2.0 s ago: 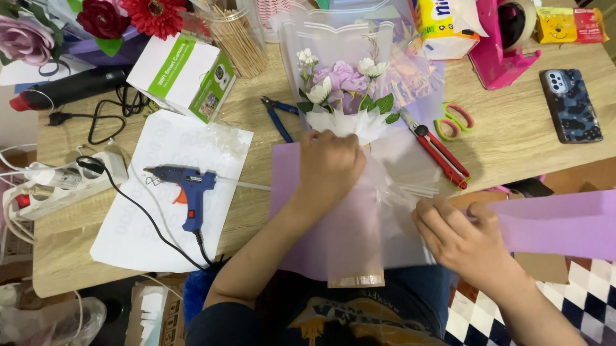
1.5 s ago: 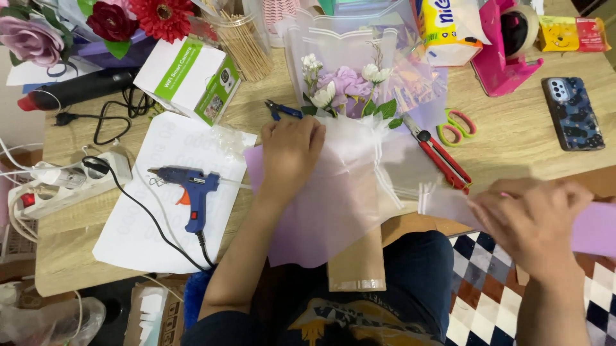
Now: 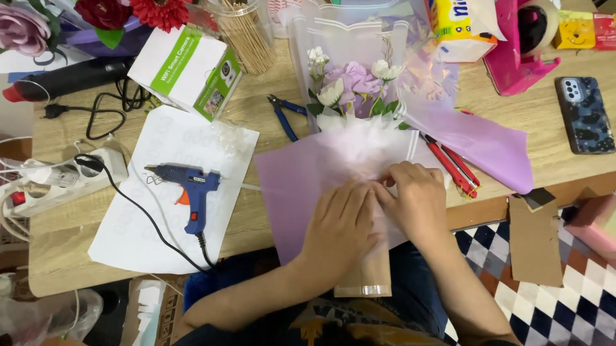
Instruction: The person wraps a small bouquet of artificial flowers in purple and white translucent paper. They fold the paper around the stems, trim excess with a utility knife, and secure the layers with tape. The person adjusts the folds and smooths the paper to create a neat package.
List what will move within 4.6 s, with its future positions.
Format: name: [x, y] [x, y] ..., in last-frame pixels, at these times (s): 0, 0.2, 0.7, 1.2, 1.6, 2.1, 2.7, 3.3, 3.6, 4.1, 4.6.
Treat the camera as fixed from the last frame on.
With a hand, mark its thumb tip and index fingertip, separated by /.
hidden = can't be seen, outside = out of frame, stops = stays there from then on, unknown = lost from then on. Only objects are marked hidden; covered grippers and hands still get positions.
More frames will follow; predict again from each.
purple and white translucent wrapping sheet: [332, 187] [333, 189] [343, 190] [348, 191] [354, 211] [344, 202] [356, 206] [361, 218] [355, 216] [351, 210] [349, 209]
left hand: [377, 235]/[371, 192] [375, 254]/[367, 198] [372, 259]/[373, 212] [377, 244]/[377, 198] [336, 186]/[338, 189] [236, 152]/[236, 154] [230, 147]/[220, 131] [374, 255]/[372, 193] [367, 257]/[358, 186] [363, 254]/[355, 182] [354, 245]/[356, 177]
right hand: [372, 185]/[388, 186] [372, 181]/[384, 182] [398, 166]/[403, 173] [404, 180]/[405, 179] [364, 216]/[367, 214] [356, 225]/[355, 214] [404, 209]/[437, 171] [417, 204]/[444, 177] [343, 266]/[363, 192] [337, 274]/[359, 197] [331, 260]/[361, 188]

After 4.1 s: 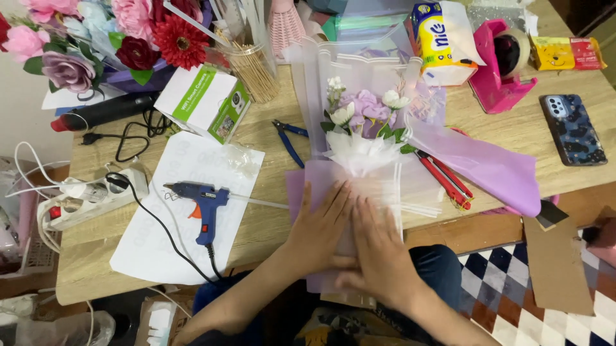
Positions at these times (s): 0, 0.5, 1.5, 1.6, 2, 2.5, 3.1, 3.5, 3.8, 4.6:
purple and white translucent wrapping sheet: [348, 221] [347, 220] [350, 219] [353, 220] [382, 201] [380, 140] [289, 137] [258, 126] [351, 118] [309, 91]
small artificial flower bouquet on cardboard base: [362, 152] [362, 152] [362, 152] [362, 152] [362, 152] [362, 152] [364, 149] [365, 126] [486, 58] [352, 94]
left hand: [361, 264]/[351, 195] [353, 257]/[352, 190] [359, 261]/[353, 191] [357, 252]/[348, 191] [323, 233]/[296, 180] [303, 176]/[250, 139] [266, 184]/[269, 147] [255, 168]/[240, 135] [327, 153]/[323, 123] [359, 148]/[359, 128]
right hand: [338, 286]/[354, 208] [331, 270]/[357, 200] [376, 217]/[381, 210] [386, 213]/[388, 210] [455, 203]/[446, 200] [426, 202]/[426, 181] [372, 246]/[382, 221] [382, 237]/[392, 200] [463, 186]/[470, 162] [396, 166]/[411, 157]

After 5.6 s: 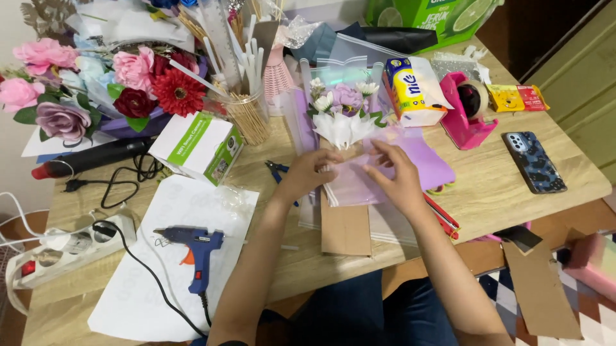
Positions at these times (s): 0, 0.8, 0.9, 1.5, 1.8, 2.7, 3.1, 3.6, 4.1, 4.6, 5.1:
purple and white translucent wrapping sheet: [399, 165] [390, 185] [391, 186] [406, 146] [405, 155] [389, 142] [395, 138] [394, 146] [388, 137] [399, 145] [397, 143]
left hand: [337, 178]/[343, 160] [346, 166]/[346, 164] [347, 168]/[345, 164] [369, 183]/[364, 178] [371, 188]/[374, 168] [376, 190]/[377, 171] [375, 192]/[378, 177] [348, 163]/[351, 156] [317, 149]/[316, 152] [374, 219]/[375, 178] [375, 229]/[377, 176]
right hand: [365, 169]/[374, 142] [368, 179]/[366, 180] [374, 175]/[374, 175] [371, 188]/[387, 171] [377, 188]/[393, 169] [383, 188]/[388, 193] [384, 192]/[390, 194] [389, 193]/[387, 205] [396, 208]/[408, 199] [377, 222]/[381, 212] [375, 215]/[376, 198]

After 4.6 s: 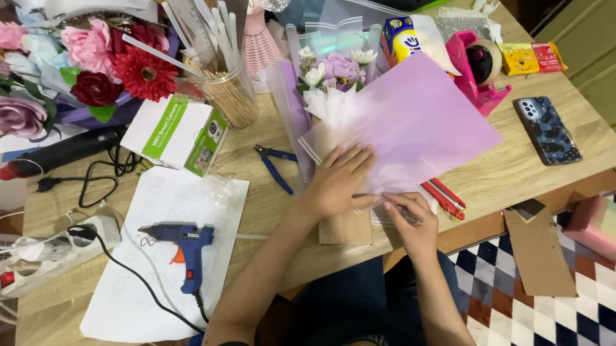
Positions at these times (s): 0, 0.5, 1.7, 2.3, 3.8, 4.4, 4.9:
purple and white translucent wrapping sheet: [409, 130] [407, 130] [403, 124] [406, 133] [383, 105] [413, 154] [409, 151]
left hand: [376, 201]/[376, 156] [378, 212]/[379, 154] [378, 207]/[376, 150] [389, 190]/[387, 179] [310, 120]/[318, 122] [373, 162]/[374, 138] [374, 180]/[379, 173]
right hand: [380, 204]/[384, 194] [378, 197]/[378, 179] [388, 182]/[382, 192] [399, 195]/[396, 187] [483, 195]/[481, 194] [378, 183]/[380, 173] [375, 181]/[384, 171]

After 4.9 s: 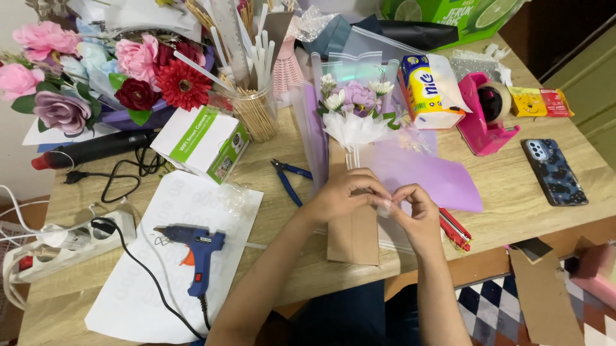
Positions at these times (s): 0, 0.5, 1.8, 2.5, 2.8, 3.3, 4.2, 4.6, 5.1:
purple and white translucent wrapping sheet: [419, 178] [419, 183] [474, 209] [461, 274] [427, 260] [447, 223] [428, 250] [425, 250] [412, 234]
left hand: [384, 202]/[389, 196] [350, 178]/[351, 163] [426, 199]/[404, 177] [451, 197]/[463, 193] [469, 222]/[466, 200] [450, 192]/[442, 174] [446, 208]/[486, 178] [443, 208]/[481, 180] [434, 192]/[458, 164]
right hand: [384, 204]/[394, 195] [395, 228]/[400, 196] [472, 210]/[477, 197] [494, 261]/[490, 204] [451, 232]/[468, 187] [509, 210]/[532, 199] [454, 213]/[465, 216] [455, 215]/[460, 218] [467, 226]/[467, 227]

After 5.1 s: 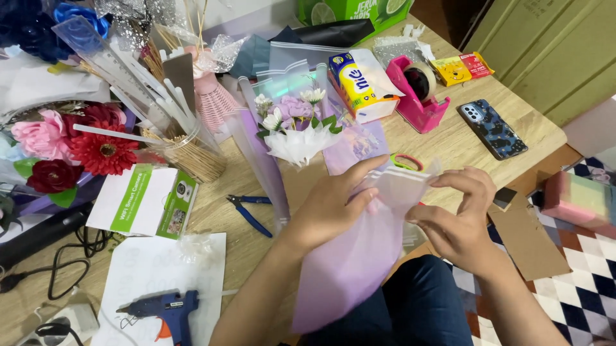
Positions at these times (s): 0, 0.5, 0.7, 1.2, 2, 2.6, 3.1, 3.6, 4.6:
purple and white translucent wrapping sheet: [358, 240] [358, 241] [345, 210] [326, 218] [326, 218] [326, 218] [330, 216] [382, 244] [166, 215]
left hand: [371, 190]/[386, 155] [355, 179]/[369, 152] [311, 152]/[316, 126] [368, 202]/[362, 177] [301, 262]/[294, 246] [200, 239]/[192, 244] [197, 234]/[183, 231] [364, 266]/[360, 267] [148, 251]/[84, 253]
right hand: [409, 214]/[411, 214] [427, 208]/[428, 210] [475, 192]/[479, 193] [370, 204]/[381, 185] [301, 258]/[320, 253] [381, 218]/[386, 226] [370, 295]/[363, 243] [460, 259]/[459, 261] [318, 224]/[336, 201]

